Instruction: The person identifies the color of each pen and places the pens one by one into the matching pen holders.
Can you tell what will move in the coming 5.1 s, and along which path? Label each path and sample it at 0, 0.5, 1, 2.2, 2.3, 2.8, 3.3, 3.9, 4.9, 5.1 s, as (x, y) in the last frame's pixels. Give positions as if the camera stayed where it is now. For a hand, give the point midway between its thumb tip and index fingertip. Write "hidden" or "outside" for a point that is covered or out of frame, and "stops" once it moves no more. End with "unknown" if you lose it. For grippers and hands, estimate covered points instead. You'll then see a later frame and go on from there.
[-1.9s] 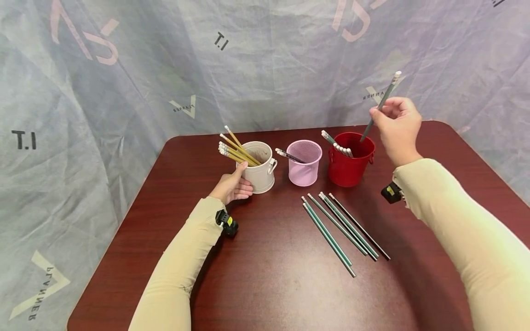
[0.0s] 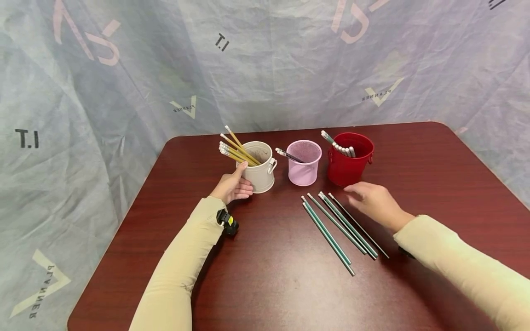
black pencil: (358, 224) (358, 225) (353, 208) (310, 127) (309, 126) (301, 153) (295, 158) stops
black pencil: (349, 224) (349, 224) (349, 224) (349, 224) (349, 224) (349, 224) (349, 224) (349, 224) (344, 210) (335, 194)
right hand: (348, 194) (351, 214) (344, 207) (309, 117) (307, 119) (299, 151) (297, 157) (331, 213) (336, 207) (330, 188)

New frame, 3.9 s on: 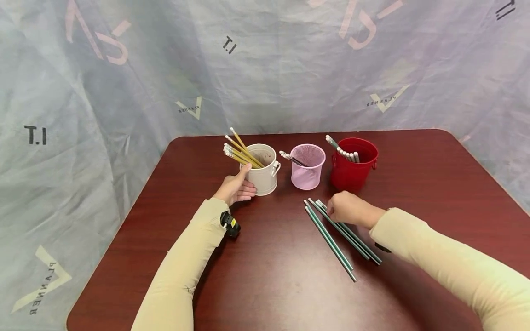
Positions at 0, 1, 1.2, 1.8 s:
black pencil: (349, 232) (348, 215) (339, 199) (321, 118)
right hand: (334, 217) (339, 211) (334, 192) (323, 119)

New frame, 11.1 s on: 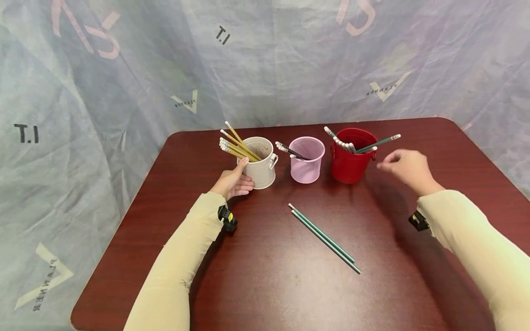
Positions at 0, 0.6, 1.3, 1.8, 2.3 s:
green pencil: (321, 233) (321, 233) (318, 237) (319, 195) (366, 101)
right hand: (378, 167) (332, 223) (317, 238) (313, 197) (358, 101)

